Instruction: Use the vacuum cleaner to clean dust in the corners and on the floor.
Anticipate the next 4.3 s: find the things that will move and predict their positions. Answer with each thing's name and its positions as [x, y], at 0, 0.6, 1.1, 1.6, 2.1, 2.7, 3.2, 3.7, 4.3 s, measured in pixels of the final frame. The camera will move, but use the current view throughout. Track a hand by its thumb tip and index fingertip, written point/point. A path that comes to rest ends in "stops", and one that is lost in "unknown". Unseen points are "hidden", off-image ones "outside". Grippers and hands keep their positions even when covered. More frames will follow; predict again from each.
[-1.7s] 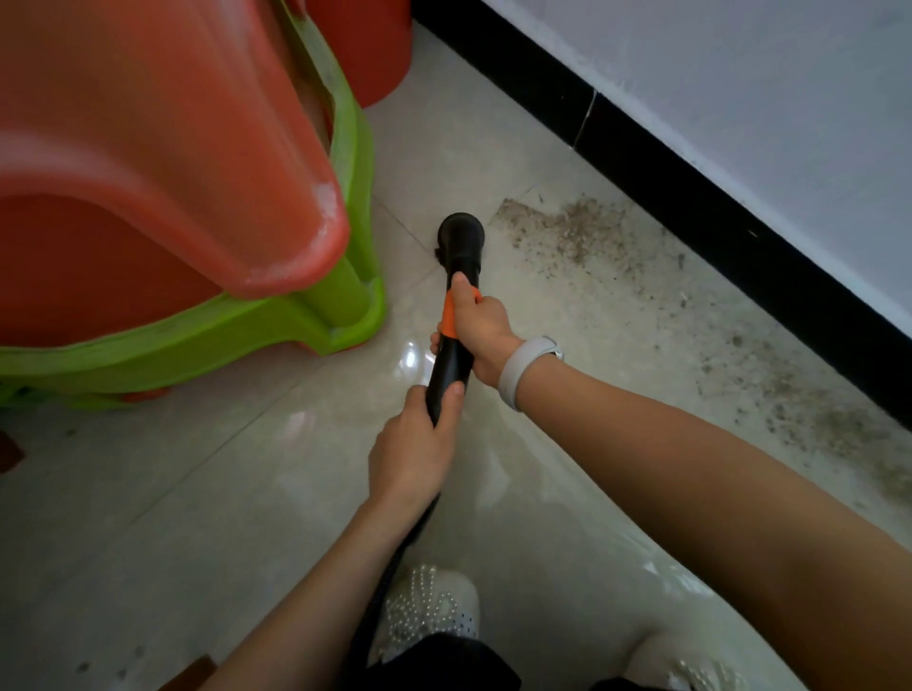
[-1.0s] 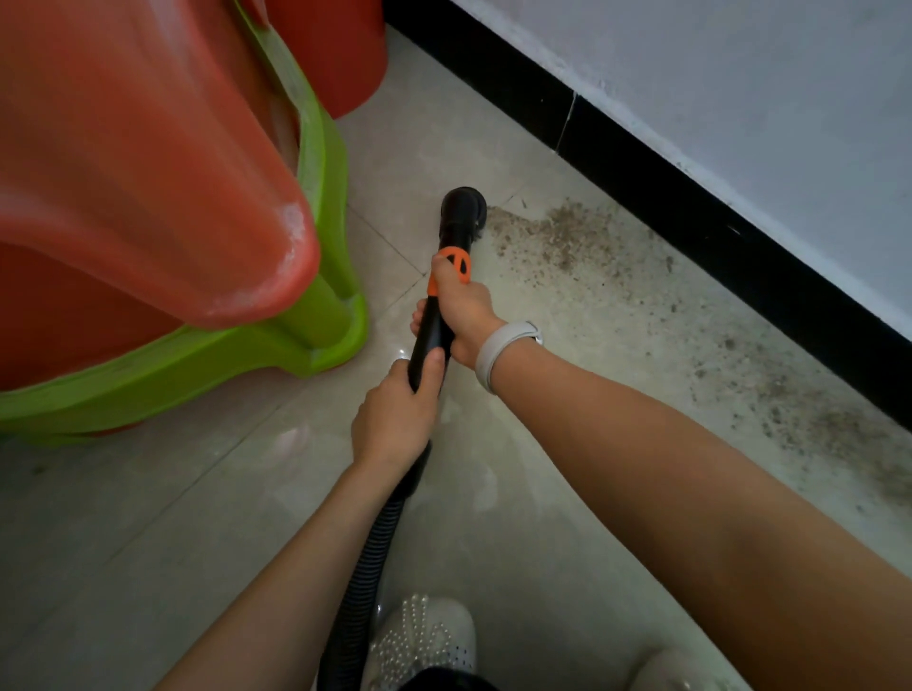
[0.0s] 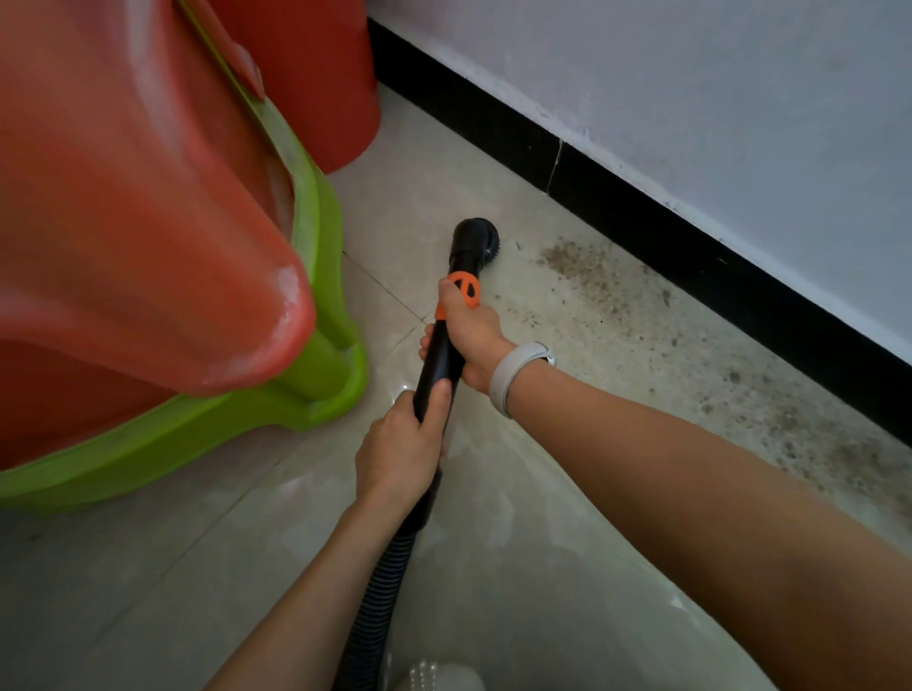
black vacuum wand with orange collar, round brush and hose: [459, 295] [583, 327] [525, 279] [572, 273] [633, 322] [721, 388] [638, 312] [534, 268] [616, 302]
left hand: [438, 374]/[431, 413] [543, 403]/[523, 438] [493, 350]/[480, 390] [536, 339]/[524, 378] [588, 389]/[567, 424] [658, 449]/[630, 479] [588, 386]/[563, 422] [508, 335]/[496, 382] [577, 367]/[556, 406]
right hand: [437, 286]/[438, 316] [560, 314]/[551, 342] [504, 267]/[498, 296] [548, 261]/[543, 289] [606, 305]/[594, 333] [690, 367]/[673, 390] [608, 294]/[599, 324] [508, 258]/[507, 287] [589, 286]/[578, 315]

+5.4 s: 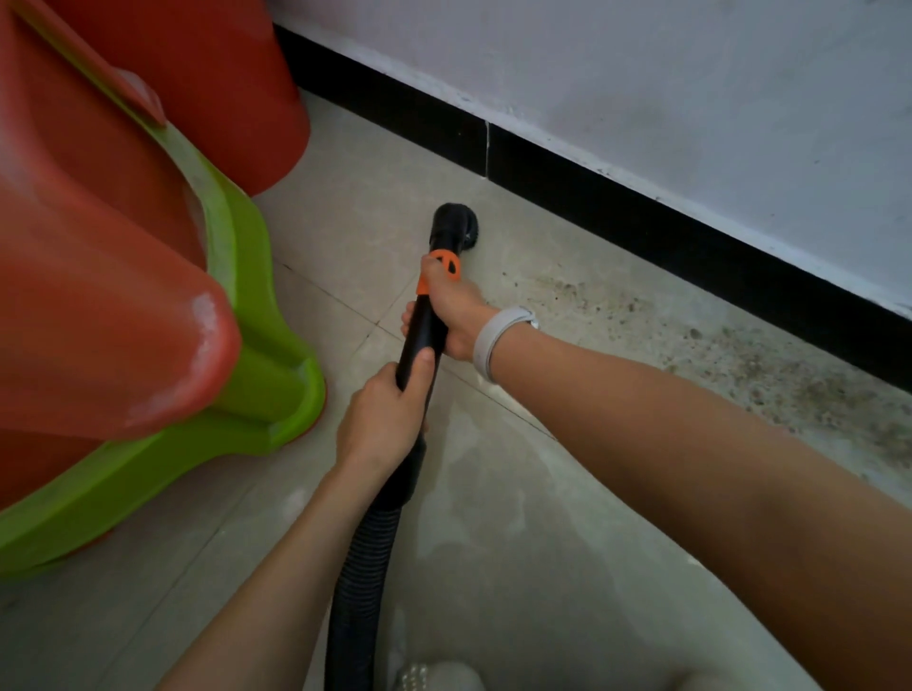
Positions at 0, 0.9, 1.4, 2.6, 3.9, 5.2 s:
black vacuum wand with orange collar, round brush and hose: [442, 271] [430, 323] [598, 394] [641, 382] [435, 378] [435, 413]
left hand: [425, 343]/[420, 395] [427, 383]/[426, 437] [570, 455]/[542, 497] [604, 439]/[576, 468] [410, 449]/[410, 499] [417, 486]/[404, 523]
right hand: [418, 264]/[417, 296] [410, 311]/[412, 337] [577, 363]/[575, 394] [627, 355]/[617, 382] [418, 351]/[419, 380] [424, 379]/[422, 415]

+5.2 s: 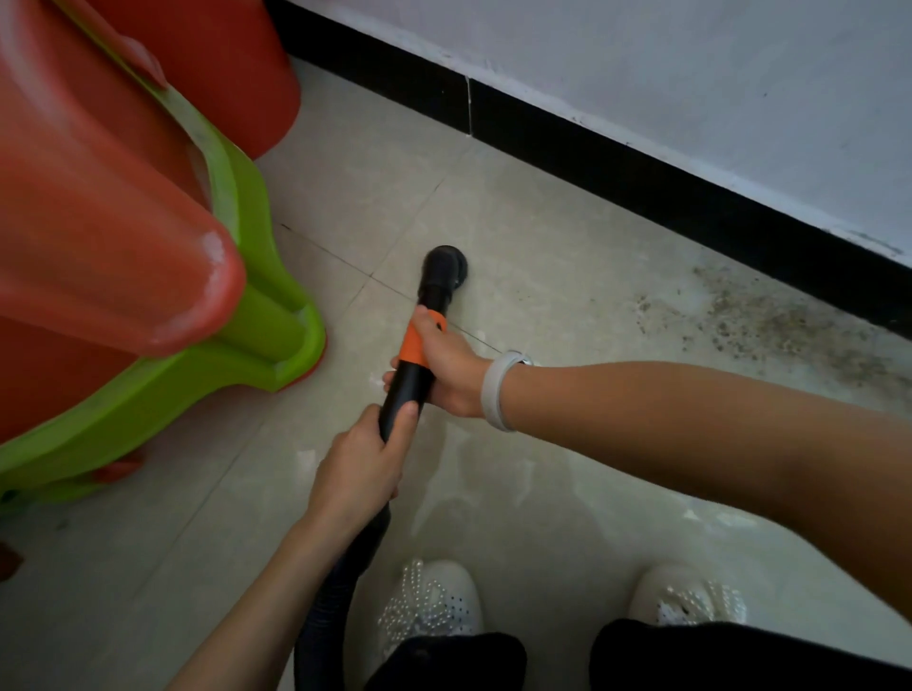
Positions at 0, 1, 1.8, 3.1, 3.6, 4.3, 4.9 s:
black vacuum wand with orange collar, round brush and hose: [422, 339] [334, 354] [529, 432] [573, 360] [622, 349] [660, 336] outside
left hand: [407, 399]/[397, 434] [344, 421]/[342, 455] [504, 501]/[479, 516] [551, 413]/[527, 438] [586, 398]/[555, 422] [614, 400]/[584, 400] outside
right hand: [411, 312]/[411, 342] [319, 329]/[325, 364] [529, 395]/[521, 419] [576, 324]/[566, 347] [627, 312]/[605, 339] [651, 295]/[652, 313] outside

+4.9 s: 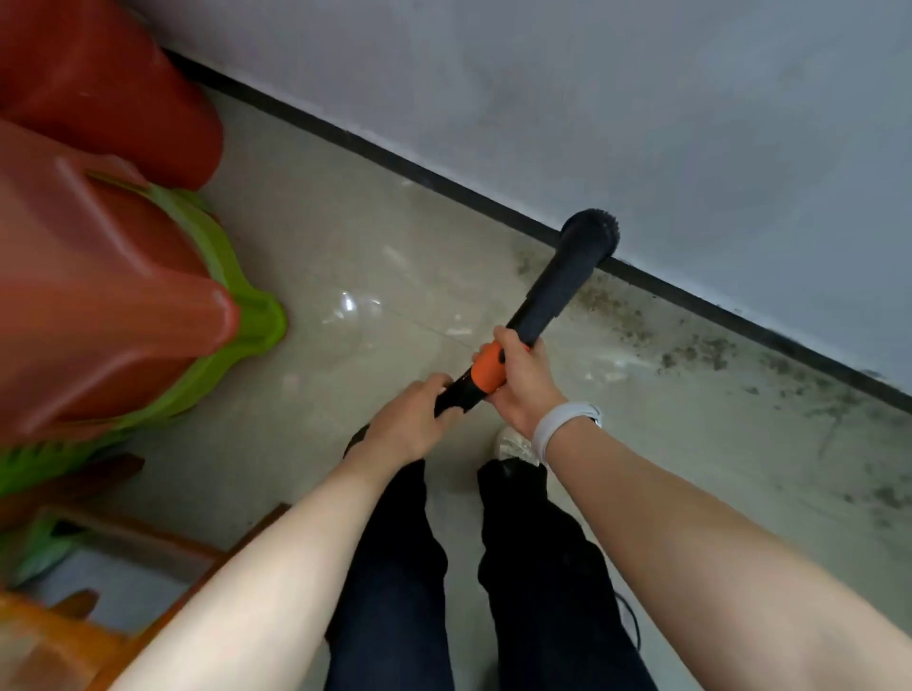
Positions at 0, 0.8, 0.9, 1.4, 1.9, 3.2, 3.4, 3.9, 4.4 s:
black vacuum wand with orange collar, round brush and hose: [494, 365] [640, 408] [644, 389] [661, 387] [635, 330] [577, 319] [530, 308] [515, 289] [520, 290]
left hand: [459, 405]/[451, 378] [530, 508]/[494, 462] [541, 493]/[503, 456] [500, 466]/[477, 441] [628, 246]/[597, 240] [591, 299]/[589, 315] [541, 294]/[534, 303] [521, 272]/[524, 282] [493, 286]/[480, 268]
right hand: [489, 335]/[499, 337] [653, 368]/[651, 353] [653, 346]/[645, 333] [633, 343]/[636, 314] [603, 356]/[611, 325] [589, 377]/[601, 364] [549, 353]/[556, 343] [511, 315]/[521, 310] [522, 312]/[533, 308]

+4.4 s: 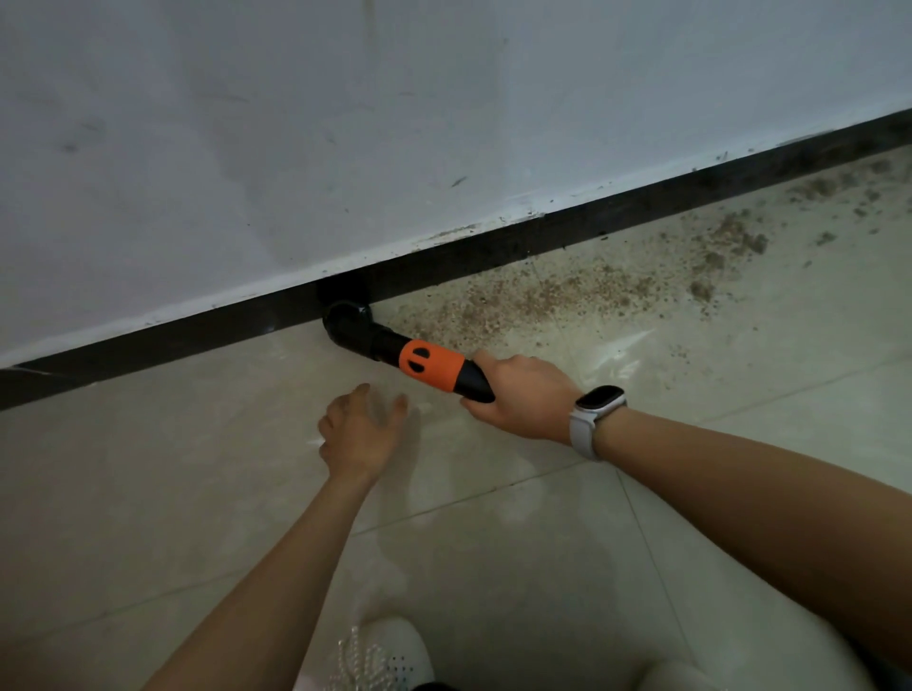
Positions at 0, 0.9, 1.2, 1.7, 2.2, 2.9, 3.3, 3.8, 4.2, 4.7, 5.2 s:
black vacuum wand with orange collar, round brush and hose: [432, 365] [461, 351] [364, 382] [438, 361] [509, 370] [517, 404] [557, 427] [569, 482] [597, 467] [585, 482] [632, 537]
left hand: [398, 392]/[365, 383] [414, 461]/[375, 392] [354, 469]/[315, 429] [369, 472]/[334, 427] [442, 451]/[398, 393] [422, 466]/[376, 407] [442, 479]/[401, 425] [409, 500]/[367, 454] [480, 499]/[469, 425] [487, 500]/[481, 451] [421, 519]/[387, 443]
right hand: [461, 392]/[473, 372] [489, 372]/[496, 351] [401, 397]/[404, 374] [468, 381]/[474, 358] [544, 392]/[553, 376] [554, 428]/[560, 409] [601, 452]/[603, 433] [619, 507]/[612, 484] [650, 495]/[651, 478] [527, 494]/[527, 448] [564, 554]/[560, 506]

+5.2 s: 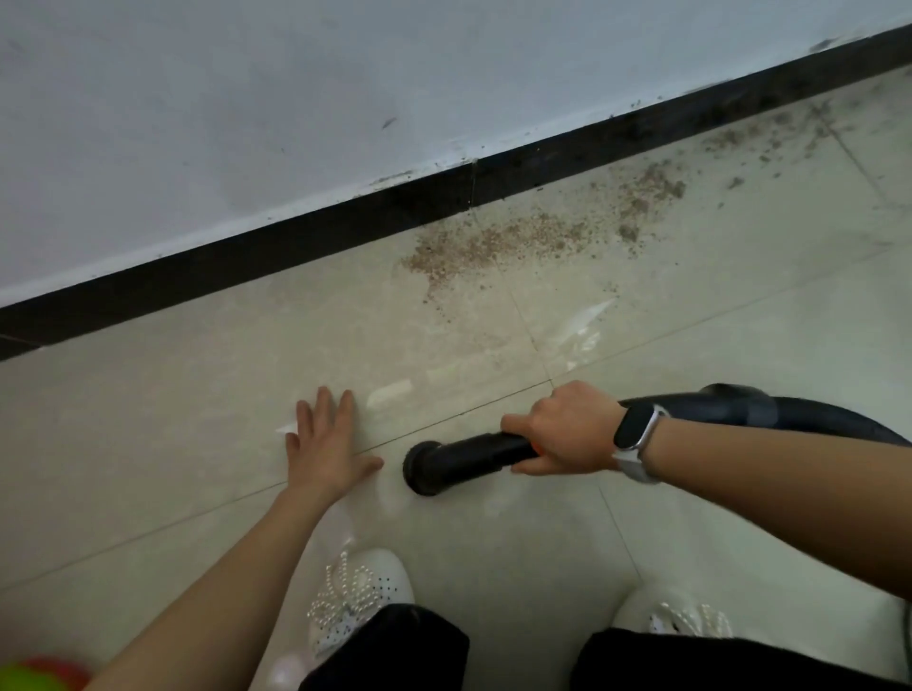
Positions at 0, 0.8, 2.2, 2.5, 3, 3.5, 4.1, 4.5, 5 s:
black vacuum wand with orange collar, round brush and hose: [563, 437] [618, 382] [632, 399] [724, 371] [671, 361] [558, 363] [566, 298] [504, 295] [510, 270]
left hand: [379, 453]/[342, 386] [383, 430]/[361, 378] [422, 431]/[407, 372] [459, 430]/[449, 364] [435, 416]/[415, 360] [395, 393]/[350, 347] [399, 392]/[353, 339] [400, 393]/[356, 327] [400, 393]/[355, 327]
right hand: [503, 457]/[501, 421] [555, 390]/[562, 361] [570, 412]/[573, 377] [652, 378]/[657, 350] [605, 368]/[607, 338] [500, 366]/[510, 343] [507, 294]/[525, 272] [453, 286]/[471, 267] [467, 257]/[486, 240]

